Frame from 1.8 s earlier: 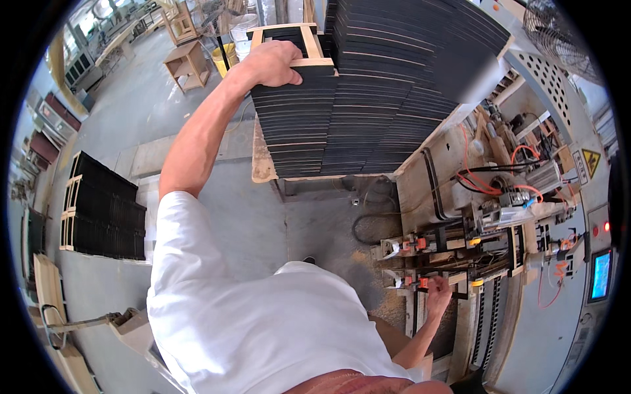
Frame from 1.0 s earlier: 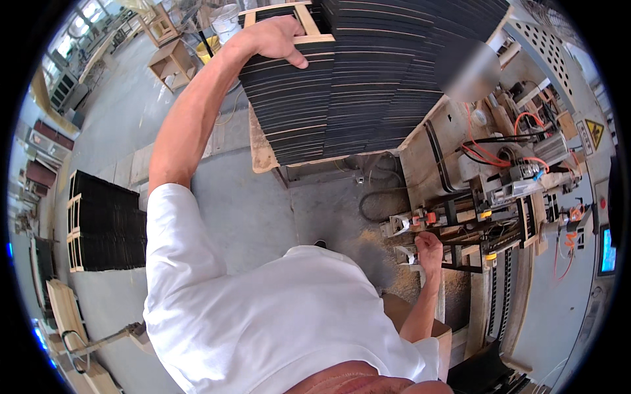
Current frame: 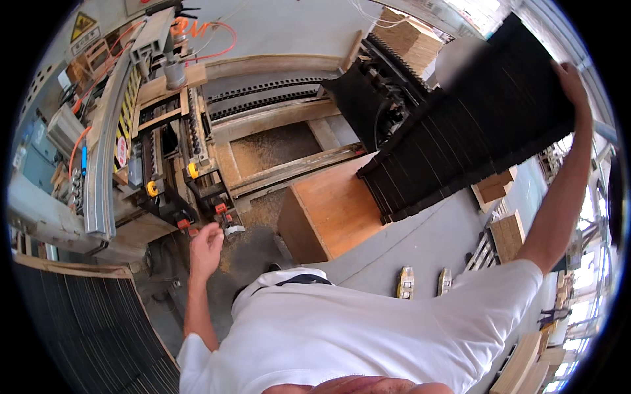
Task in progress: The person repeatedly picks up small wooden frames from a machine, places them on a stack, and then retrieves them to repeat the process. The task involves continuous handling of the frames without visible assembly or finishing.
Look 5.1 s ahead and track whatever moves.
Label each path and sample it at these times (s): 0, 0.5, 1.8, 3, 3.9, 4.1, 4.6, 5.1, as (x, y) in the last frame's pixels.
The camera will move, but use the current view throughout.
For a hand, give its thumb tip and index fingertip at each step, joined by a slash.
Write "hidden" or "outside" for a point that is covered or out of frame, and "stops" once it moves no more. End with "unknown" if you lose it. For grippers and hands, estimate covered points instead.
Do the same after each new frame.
small wooden frame with black edges: (161, 108) (161, 108) (164, 163) (183, 245) (169, 255) (142, 313) hidden hidden
left hand: (218, 236)/(215, 227) (164, 131)/(166, 132) (167, 182)/(167, 177) (186, 261)/(186, 258) (186, 266)/(175, 264) (167, 333)/(152, 327) unknown

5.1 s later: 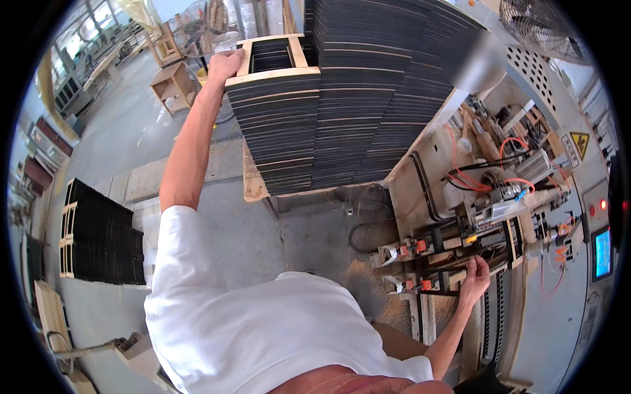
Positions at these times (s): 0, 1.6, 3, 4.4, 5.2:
small wooden frame with black edges: (273, 58) (297, 65) stops
small wooden frame with black edges: (514, 241) (514, 241) (497, 246) (432, 256) (423, 241)
left hand: (242, 51)/(235, 57) (485, 245)/(482, 245) (486, 250)/(489, 250) (414, 256)/(416, 253) (407, 245)/(410, 236)

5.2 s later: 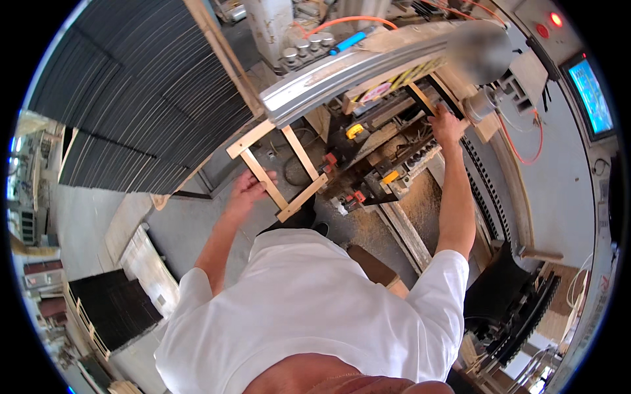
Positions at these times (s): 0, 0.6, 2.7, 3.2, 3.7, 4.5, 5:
small wooden frame with black edges: (277, 169) (68, 190) (61, 138) stops
small wooden frame with black edges: (436, 101) (443, 108) (443, 108) (443, 108) (418, 129) (375, 156) (336, 171)
small wooden frame with black edges: hidden hidden hidden (497, 219) (429, 124) (442, 104) (439, 103)
left hand: (264, 183)/(266, 170) (58, 215)/(59, 200) (382, 153)/(386, 154) (435, 103)/(429, 112) (402, 140)/(409, 136) (348, 162)/(356, 155) (308, 187)/(316, 177)
right hand: (431, 118)/(438, 109) (445, 97)/(452, 90) unknown

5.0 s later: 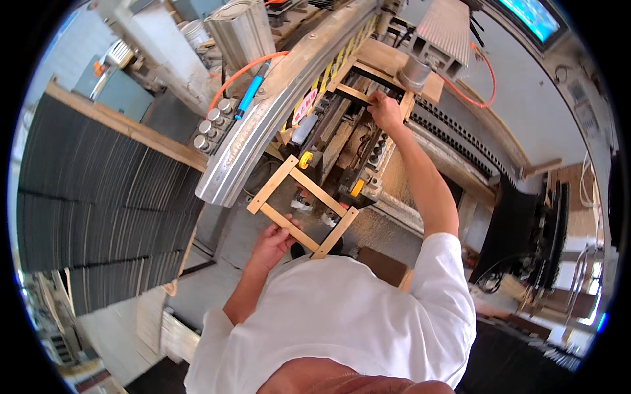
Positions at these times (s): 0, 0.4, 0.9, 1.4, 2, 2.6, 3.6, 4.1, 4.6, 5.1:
small wooden frame with black edges: (303, 207) (279, 219) (279, 225) (276, 226) (157, 291) (62, 304) (64, 284) hidden hidden hidden
left hand: (287, 230)/(291, 217) (262, 232)/(267, 225) (267, 235)/(270, 228) (270, 237)/(271, 230) (174, 296)/(162, 282) (59, 296)/(59, 290) (255, 274)/(267, 270) outside outside outside
right hand: (371, 107)/(372, 99) (370, 107)/(374, 100) (369, 105)/(376, 97) (369, 106)/(374, 97) (376, 100)/(384, 91) (296, 171)/(302, 166) unknown

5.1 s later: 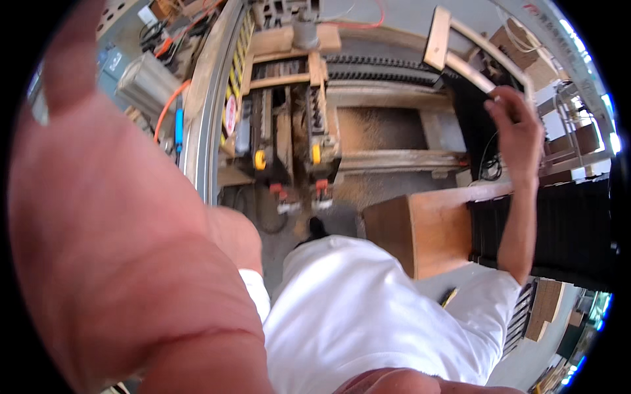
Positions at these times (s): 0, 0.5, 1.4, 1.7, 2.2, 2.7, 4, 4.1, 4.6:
small wooden frame with black edges: (284, 71) (284, 71) (282, 101) (286, 143) (285, 205) (273, 227) (121, 388) (111, 373) outside
small wooden frame with black edges: (481, 61) (431, 92) (290, 88) (285, 67) stops
left hand: (333, 270)/(383, 295) (269, 83)/(279, 96) (286, 116)/(287, 108) (281, 167)/(281, 156) (285, 233)/(281, 222) (276, 250)/(272, 242) outside (116, 392)/(120, 389) (131, 390)/(122, 383)
right hand: (492, 106)/(496, 93) (434, 127)/(440, 118) (302, 110)/(298, 100) (295, 85)/(291, 78) (280, 87)/(278, 81) (284, 85)/(279, 77) (236, 196)/(234, 191) (246, 204)/(245, 200) (278, 201)/(277, 190)

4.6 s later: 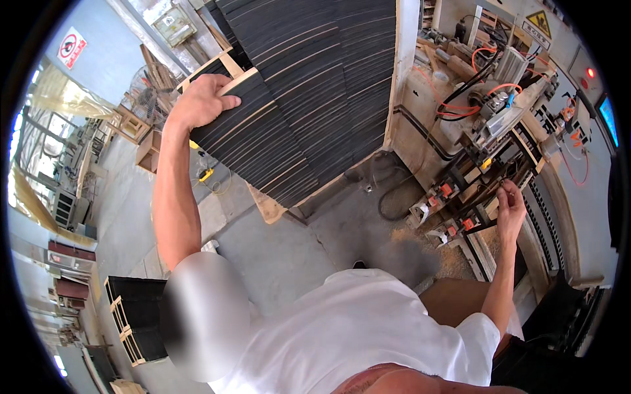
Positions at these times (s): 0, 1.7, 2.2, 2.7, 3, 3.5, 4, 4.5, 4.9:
small wooden frame with black edges: (215, 79) (271, 58) stops
small wooden frame with black edges: (527, 148) (527, 148) (527, 148) (521, 160) (516, 161) (486, 194) (470, 200) (460, 203) (468, 202)
small wooden frame with black edges: hidden hidden (586, 228) (525, 159) (523, 159) (526, 146) stops
left hand: (237, 103)/(234, 92) (508, 197)/(506, 197) (517, 144)/(509, 147) (506, 173)/(509, 170) (502, 170)/(504, 169) (460, 204)/(462, 198) (446, 210)/(447, 205) (440, 214)/(440, 209) (444, 211)/(444, 202)

